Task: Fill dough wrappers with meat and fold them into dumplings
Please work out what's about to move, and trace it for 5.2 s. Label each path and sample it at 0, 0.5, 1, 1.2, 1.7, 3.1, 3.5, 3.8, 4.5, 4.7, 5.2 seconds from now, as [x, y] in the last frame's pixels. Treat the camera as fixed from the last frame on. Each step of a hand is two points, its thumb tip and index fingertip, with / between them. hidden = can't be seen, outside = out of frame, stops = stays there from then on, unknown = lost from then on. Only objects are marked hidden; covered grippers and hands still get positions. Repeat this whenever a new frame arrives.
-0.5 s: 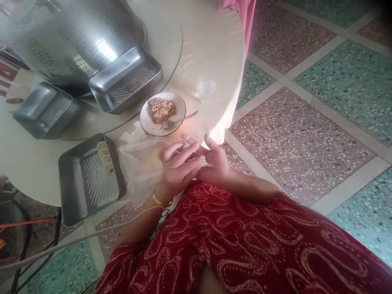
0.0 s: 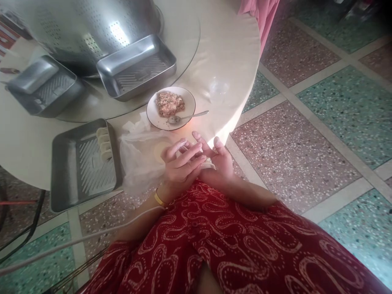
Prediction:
folded dumpling: [208, 164] [207, 166] [205, 165] [204, 161] [204, 161] [201, 163] [200, 163] [198, 164] [203, 166] stops
left hand: [201, 163]/[206, 158] [205, 166]/[207, 160] [197, 164]/[201, 159] [203, 169]/[197, 155] [195, 165]/[193, 162] [193, 165]/[191, 166] [191, 165]/[191, 166] [192, 166]/[191, 165] [196, 167]/[198, 168] [198, 167]/[201, 166] [206, 169]/[208, 170]
right hand: [214, 135]/[191, 132] [212, 136]/[189, 135] [214, 138]/[193, 134] [217, 137]/[199, 132] [217, 136]/[200, 131] [217, 136]/[198, 132] [213, 137]/[194, 133] [208, 139]/[191, 137] [206, 141]/[190, 139] stops

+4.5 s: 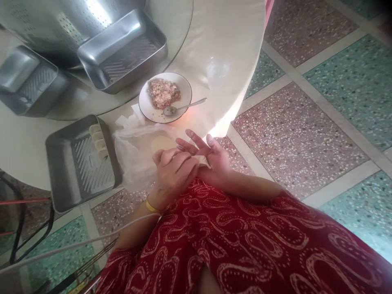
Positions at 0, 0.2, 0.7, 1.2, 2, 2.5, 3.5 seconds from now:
folded dumpling: [203, 161] [204, 161] [202, 161] hidden hidden [206, 159] [194, 158]
left hand: [196, 162]/[198, 163] [198, 162]/[201, 161] [206, 164]/[209, 164] [210, 164]/[214, 165] [207, 161]/[208, 162] [204, 162]/[204, 151] [191, 169]/[184, 153]
right hand: [205, 133]/[188, 132] [206, 132]/[188, 132] [207, 133]/[188, 133] [208, 133]/[189, 137] [209, 133]/[190, 136] [215, 130]/[193, 129] [205, 128]/[182, 125]

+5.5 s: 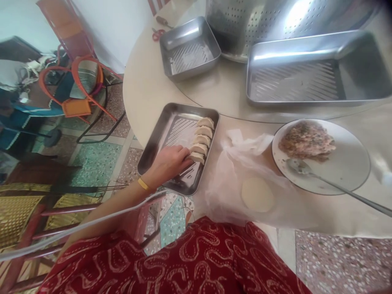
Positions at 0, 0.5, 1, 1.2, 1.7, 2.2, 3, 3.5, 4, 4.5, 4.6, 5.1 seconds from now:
round dough wrapper: [257, 194] [257, 194] [257, 194] [257, 194] [262, 191] [264, 190] [260, 191] [278, 195] [352, 270] [347, 257] [341, 253] [331, 249]
left hand: [191, 159]/[186, 158] [189, 159]/[184, 159] [230, 192]/[235, 188] [264, 209]/[260, 204] [260, 202]/[256, 199] [261, 200]/[256, 199] [251, 198]/[249, 193] [253, 176]/[327, 196] [336, 255]/outside [344, 246]/outside [337, 243]/outside [291, 218]/outside

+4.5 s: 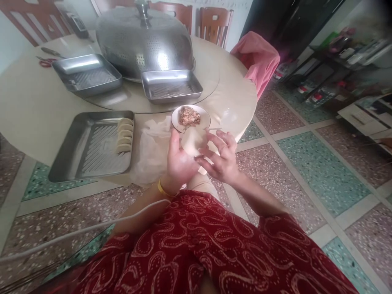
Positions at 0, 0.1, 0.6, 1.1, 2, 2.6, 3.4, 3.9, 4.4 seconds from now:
round dough wrapper: [194, 141] [192, 141] [182, 137] [191, 134] [181, 155] [185, 159] [193, 166] [187, 153] [184, 150]
metal spoon: [206, 130] [206, 130] [206, 130] [206, 130] [206, 130] [206, 130] [206, 130] [203, 129] [200, 117]
left hand: [176, 127]/[208, 126] [176, 128]/[204, 125] [161, 129]/[192, 121] [150, 133]/[185, 123] [154, 142]/[183, 138] [170, 149]/[187, 146] [185, 156]/[198, 154] [177, 142]/[192, 142] [171, 142]/[186, 138]
right hand: [198, 160]/[198, 157] [198, 156]/[198, 158] [188, 147]/[186, 149] [195, 116]/[191, 113] [178, 140]/[183, 142] [189, 141]/[188, 143] [200, 161]/[201, 161] [212, 126]/[212, 124] [206, 120]/[201, 118]

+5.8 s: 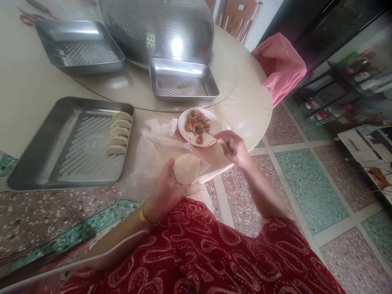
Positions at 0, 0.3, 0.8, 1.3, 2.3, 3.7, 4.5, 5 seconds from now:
round dough wrapper: [187, 168] [188, 169] [188, 170] [188, 170] [194, 164] stops
metal spoon: [212, 135] [213, 136] [214, 141] [219, 131] [214, 142] [215, 176] [221, 131] [215, 137]
left hand: [175, 156]/[191, 153] [176, 156]/[193, 154] [176, 157]/[194, 155] [176, 157]/[194, 154] [185, 151]/[201, 152] [179, 152]/[197, 148] [183, 153]/[199, 151] [182, 154]/[197, 151]
right hand: [219, 139]/[213, 139] [222, 142]/[215, 142] [224, 145]/[218, 145] [227, 137]/[220, 137] [230, 136]/[226, 139] [241, 194]/[237, 188] [230, 140]/[227, 139] [226, 144]/[222, 143]

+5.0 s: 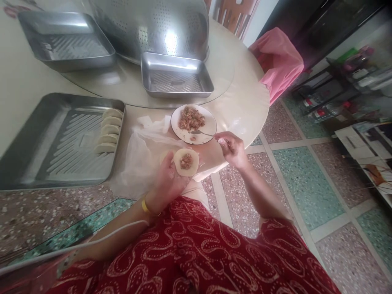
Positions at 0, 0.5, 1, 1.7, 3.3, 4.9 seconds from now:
round dough wrapper: [186, 162] [185, 159] [183, 160] [185, 161] [195, 156] [197, 155]
metal spoon: [208, 135] [209, 141] [209, 164] [208, 159] [209, 142] [213, 145]
left hand: [175, 152]/[190, 148] [174, 150]/[189, 148] [170, 150]/[188, 148] [172, 149]/[188, 146] [184, 143]/[204, 142] [178, 136]/[209, 139]
right hand: [219, 141]/[216, 140] [229, 134]/[223, 138] [239, 170]/[233, 168] [235, 172]/[229, 169] [234, 150]/[230, 142] [216, 195]/[208, 172]

